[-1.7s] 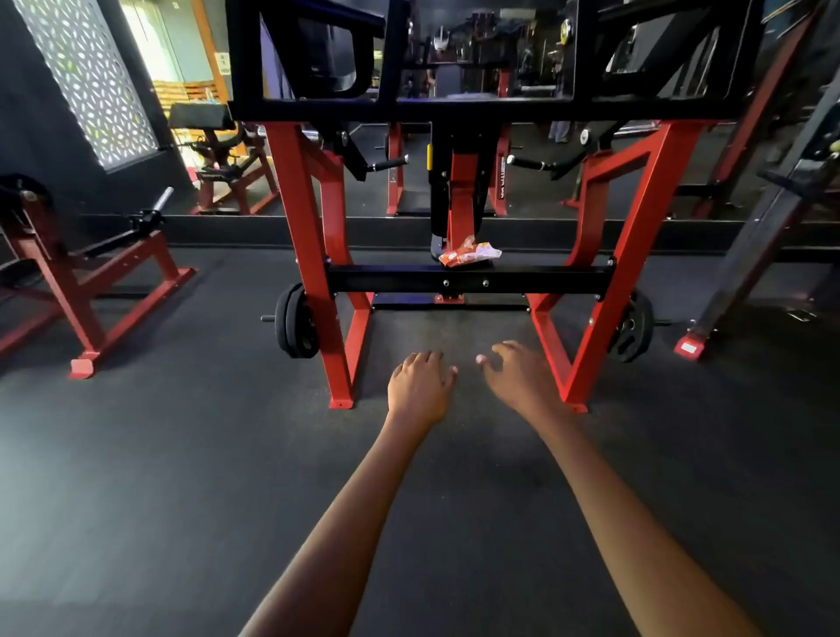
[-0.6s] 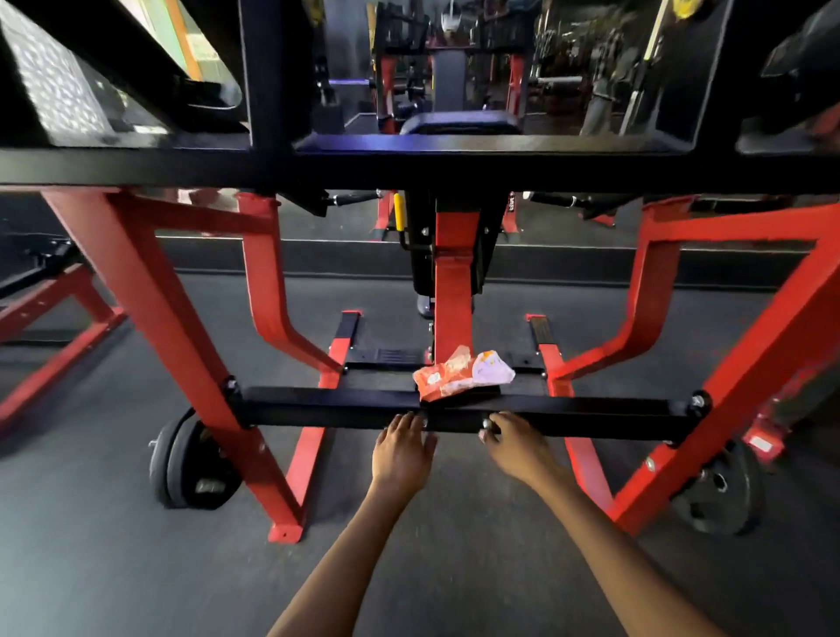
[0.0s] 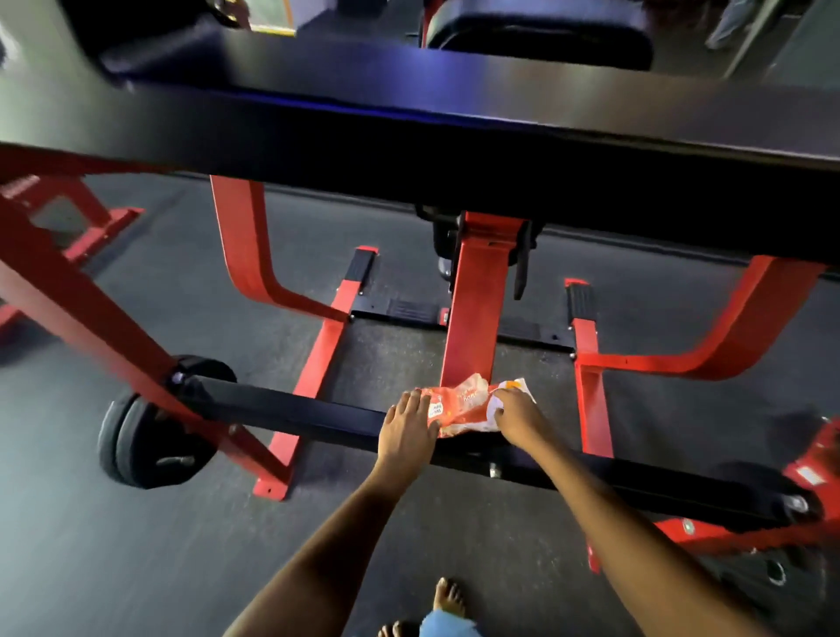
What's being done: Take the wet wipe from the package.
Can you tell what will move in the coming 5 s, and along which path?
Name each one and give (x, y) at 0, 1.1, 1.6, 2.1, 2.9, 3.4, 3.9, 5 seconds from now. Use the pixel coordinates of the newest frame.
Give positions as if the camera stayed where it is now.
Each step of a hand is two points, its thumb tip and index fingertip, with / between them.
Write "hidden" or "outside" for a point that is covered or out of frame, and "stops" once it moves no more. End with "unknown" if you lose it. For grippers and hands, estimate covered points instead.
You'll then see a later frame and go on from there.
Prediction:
white wet wipe: hidden hidden (488, 391) (497, 391) (502, 406) (516, 413) (466, 460) outside
orange and white wet wipe package: (470, 406) (464, 411) (461, 412) (464, 417) (467, 420) (469, 419) (448, 419) (448, 419)
left hand: (436, 417)/(427, 390) (458, 419)/(446, 391) (457, 423)/(446, 395) (457, 428)/(448, 400) (457, 433)/(449, 401) (457, 434)/(448, 399) (387, 491)/(379, 470) outside
right hand: (505, 416)/(490, 421) (478, 394)/(476, 397) (505, 382)/(495, 383) (511, 385)/(504, 381) (518, 399)/(509, 398) (531, 415)/(533, 402) (472, 461)/(479, 444) outside

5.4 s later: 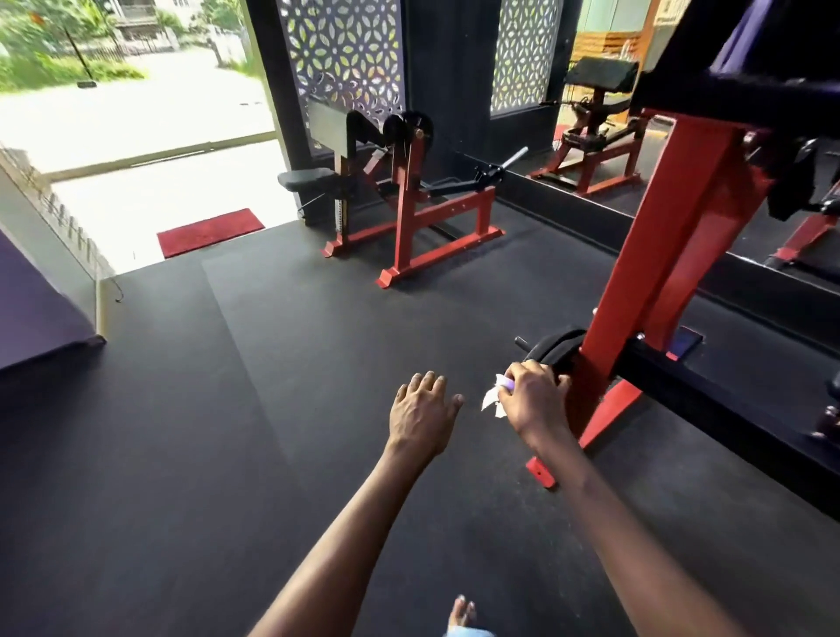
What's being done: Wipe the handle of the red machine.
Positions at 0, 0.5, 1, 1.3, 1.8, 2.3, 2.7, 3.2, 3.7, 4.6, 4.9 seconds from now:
white wet wipe: (497, 394) (467, 256) (469, 192) (483, 167) (513, 132) (532, 112) (544, 103) (541, 94) (516, 87) (466, 89) (467, 89)
left hand: (459, 392)/(445, 379) (434, 251)/(425, 249) (444, 179)/(438, 183) (461, 159)/(457, 163) (493, 128)/(491, 130) (516, 108)/(513, 110) (530, 101)/(527, 103) (530, 93)/(525, 96) (506, 88)/(500, 90) (471, 88)/(464, 91) (472, 91)/(467, 95)
right hand: (503, 382)/(510, 382) (473, 248)/(477, 249) (476, 183)/(479, 185) (488, 161)/(491, 162) (518, 126)/(520, 129) (535, 107)/(536, 109) (547, 99)/(547, 102) (544, 90)/(543, 92) (518, 85)/(518, 86) (466, 86)/(464, 89) (466, 86)/(465, 89)

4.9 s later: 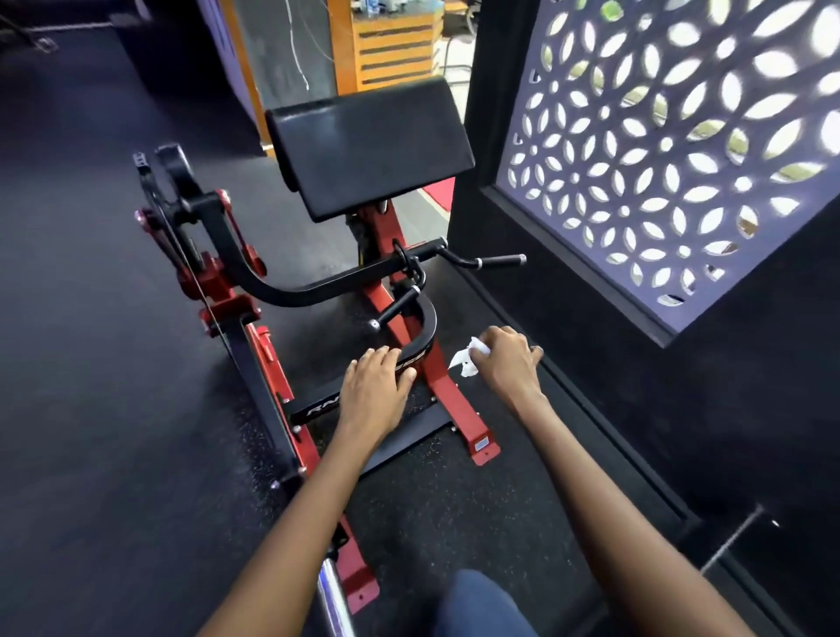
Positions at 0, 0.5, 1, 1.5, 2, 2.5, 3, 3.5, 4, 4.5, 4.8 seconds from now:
white wet wipe: (467, 356) (474, 297) (436, 269) (413, 279) (412, 282) (410, 289) (381, 312) (380, 313) (379, 313) (416, 282) (399, 303)
left hand: (409, 367)/(393, 346) (426, 313)/(406, 302) (389, 281)/(376, 271) (372, 284)/(367, 269) (373, 276)/(379, 263) stops
right hand: (480, 346)/(482, 350) (479, 293)/(482, 295) (436, 251)/(434, 255) (416, 276)/(409, 274) (415, 281)/(410, 277) (415, 296)/(409, 293) (380, 319)/(376, 325) (406, 289)/(399, 286) (379, 317)/(374, 323) (420, 283)/(417, 280) (404, 305)/(394, 301)

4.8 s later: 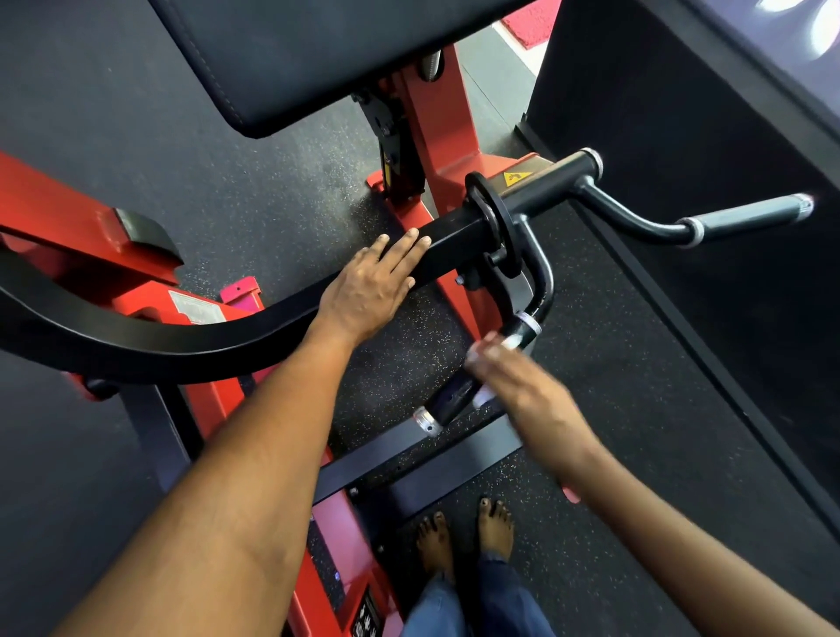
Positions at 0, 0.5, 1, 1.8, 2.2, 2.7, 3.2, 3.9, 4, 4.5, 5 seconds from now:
white wet wipe: (488, 368) (536, 354) (489, 393) (508, 328) (500, 333) (489, 339) (480, 345) (483, 343) (416, 421) (534, 378) (530, 354)
left hand: (409, 280)/(416, 244) (409, 279)/(416, 243) (409, 280)/(419, 239) (415, 284)/(431, 242) (420, 283)/(432, 235) (418, 280)/(431, 241) stops
right hand: (503, 377)/(475, 355) (537, 360)/(541, 336) (491, 392)/(482, 372) (514, 350)/(499, 342) (452, 372)/(439, 350) (472, 352)/(459, 335) (428, 359)/(432, 348) (497, 363)/(482, 343) (439, 433)/(418, 426) (538, 381)/(519, 363) (524, 363)/(519, 341)

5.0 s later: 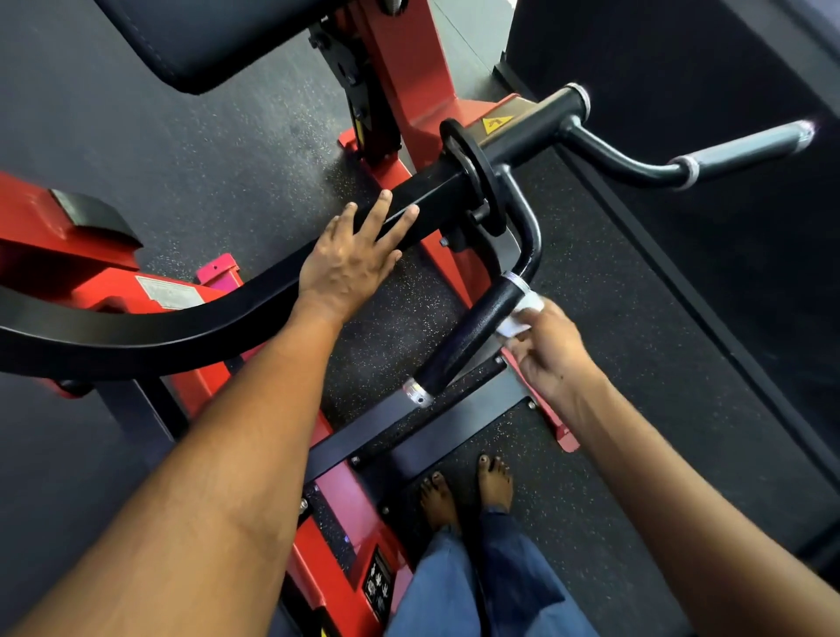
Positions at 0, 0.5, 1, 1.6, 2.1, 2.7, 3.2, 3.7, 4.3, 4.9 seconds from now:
white wet wipe: (520, 315) (471, 358) (625, 264) (827, 133) hidden hidden (690, 161) (786, 134) (733, 145) (681, 156)
left hand: (400, 250)/(410, 205) (396, 249)/(405, 202) (443, 188)/(440, 144) (671, 145)/(643, 121) (645, 138)/(614, 95) (596, 136)/(572, 75) stops
right hand: (514, 325)/(508, 302) (486, 366)/(465, 348) (612, 250)/(599, 258) (824, 148)/(831, 113) (735, 172)/(694, 162) (793, 149)/(778, 121) (725, 188)/(696, 170) (787, 154)/(779, 134) (776, 113)/(757, 117) (695, 152)/(676, 163)

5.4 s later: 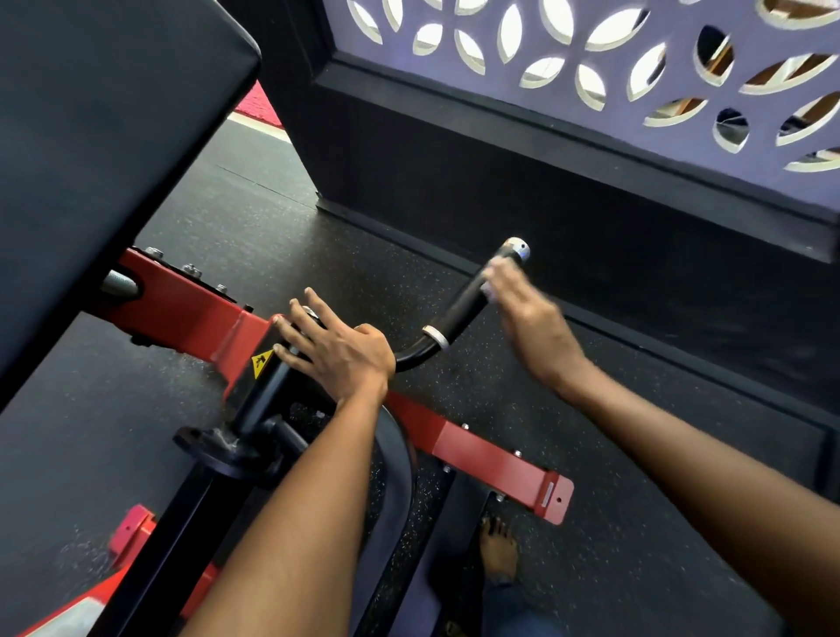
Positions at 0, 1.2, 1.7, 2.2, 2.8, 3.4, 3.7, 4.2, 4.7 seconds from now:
white wet wipe: (492, 278) (504, 305) (432, 333) (506, 263) (467, 266) (442, 304) (428, 325) (522, 270) (486, 320)
left hand: (352, 331)/(303, 293) (355, 331)/(307, 293) (356, 332)/(307, 293) (355, 333)/(308, 292) (355, 332)/(308, 292) (352, 307)/(304, 290) (354, 308)/(303, 291) (355, 313)/(304, 291) (356, 315)/(305, 293)
right hand: (497, 301)/(488, 272) (507, 310)/(494, 305) (466, 351)/(438, 334) (513, 284)/(505, 255) (475, 265)/(472, 272) (461, 334)/(438, 320) (460, 348)/(435, 332) (527, 293)/(520, 259) (485, 319)/(475, 305)

